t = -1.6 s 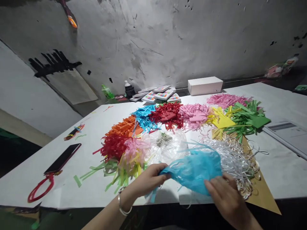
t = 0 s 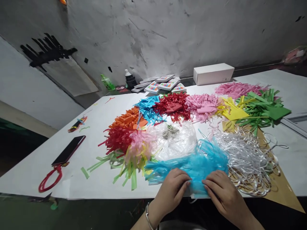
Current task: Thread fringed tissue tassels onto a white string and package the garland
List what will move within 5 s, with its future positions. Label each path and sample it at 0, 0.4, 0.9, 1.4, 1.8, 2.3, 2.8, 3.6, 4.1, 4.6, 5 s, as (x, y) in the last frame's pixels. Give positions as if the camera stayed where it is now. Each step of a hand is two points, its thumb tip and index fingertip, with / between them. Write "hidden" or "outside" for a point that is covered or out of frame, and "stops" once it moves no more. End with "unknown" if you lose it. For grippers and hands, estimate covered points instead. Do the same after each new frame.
light blue fringed tissue tassel: (192, 169) (194, 168) (193, 167) (194, 166) (195, 167) (198, 168) (198, 165) (199, 168) (197, 170) (195, 171) (193, 169)
left hand: (189, 183)/(194, 183) (194, 187)/(198, 182) (196, 187)/(200, 180) (194, 184)/(201, 181) (191, 185)/(198, 183) (192, 174)/(196, 178) (193, 161)/(191, 164) (193, 175)/(198, 176) (193, 178)/(197, 178) (186, 169)/(188, 174) (188, 170)/(188, 171)
right hand: (208, 186)/(202, 184) (208, 184)/(202, 184) (207, 184)/(201, 182) (208, 185)/(200, 181) (215, 189)/(206, 185) (210, 175)/(206, 176) (204, 172)/(201, 168) (223, 173)/(222, 167) (211, 177)/(203, 174) (206, 168)/(206, 176) (201, 173)/(195, 173)

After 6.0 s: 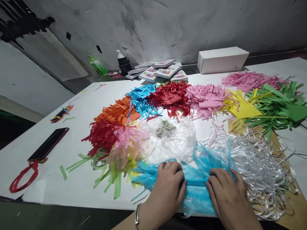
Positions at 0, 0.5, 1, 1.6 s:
light blue fringed tissue tassel: (194, 181) (195, 175) (194, 174) (196, 177)
left hand: (184, 180)/(185, 184) (193, 183)/(190, 187) (193, 181)/(192, 184) (186, 179)/(191, 181)
right hand: (209, 181)/(206, 183) (202, 187)/(196, 184) (198, 183)/(194, 182) (209, 182)/(205, 183)

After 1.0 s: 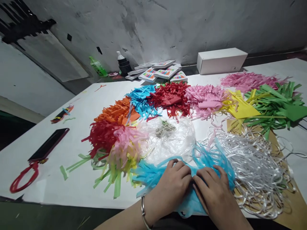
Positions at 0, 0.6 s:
left hand: (192, 181)/(191, 183) (186, 179)/(190, 181)
right hand: (197, 182)/(193, 181) (208, 181)/(204, 182)

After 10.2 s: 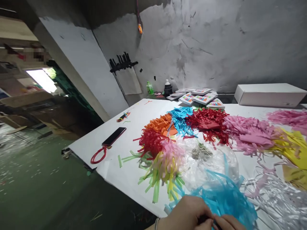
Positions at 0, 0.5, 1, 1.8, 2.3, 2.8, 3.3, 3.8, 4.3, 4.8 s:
light blue fringed tissue tassel: (216, 203) (213, 200) (169, 160) (155, 135) stops
light blue fringed tissue tassel: hidden hidden (221, 212) (234, 223) (230, 222) (245, 228) (232, 227) (228, 219) (225, 215) (227, 226)
left hand: (212, 224)/(215, 227) (206, 221)/(205, 220) (145, 147)/(148, 147) (204, 220)/(218, 228) outside outside outside (215, 205)/(215, 211) (215, 201)/(216, 201) (216, 225)/outside

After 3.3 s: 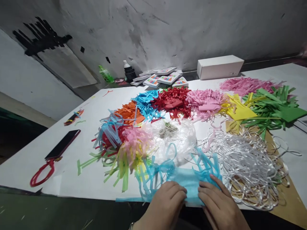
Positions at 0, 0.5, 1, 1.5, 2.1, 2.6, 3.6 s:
light blue fringed tissue tassel: (187, 183) (187, 177) (184, 176) (185, 184) (180, 181) (179, 184) (178, 184)
left hand: (183, 198)/(190, 200) (179, 171)/(179, 176) (177, 169)/(178, 168) (176, 187)/(181, 190) (175, 178)/(173, 182) (176, 183)/(176, 188) (178, 187)/(177, 187)
right hand: (205, 198)/(196, 197) (199, 172)/(199, 178) (195, 189)/(186, 185) (196, 192)/(189, 189) (188, 184)/(184, 181) (188, 186)/(184, 190) (184, 184)/(182, 192)

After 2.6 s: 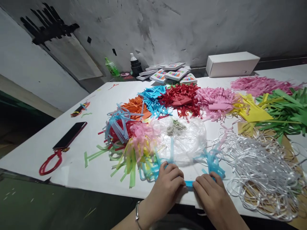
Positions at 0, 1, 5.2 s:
light blue fringed tissue tassel: (189, 184) (188, 185) (173, 164)
left hand: (186, 182)/(186, 188) (187, 187)/(187, 187) (172, 161)/(174, 159)

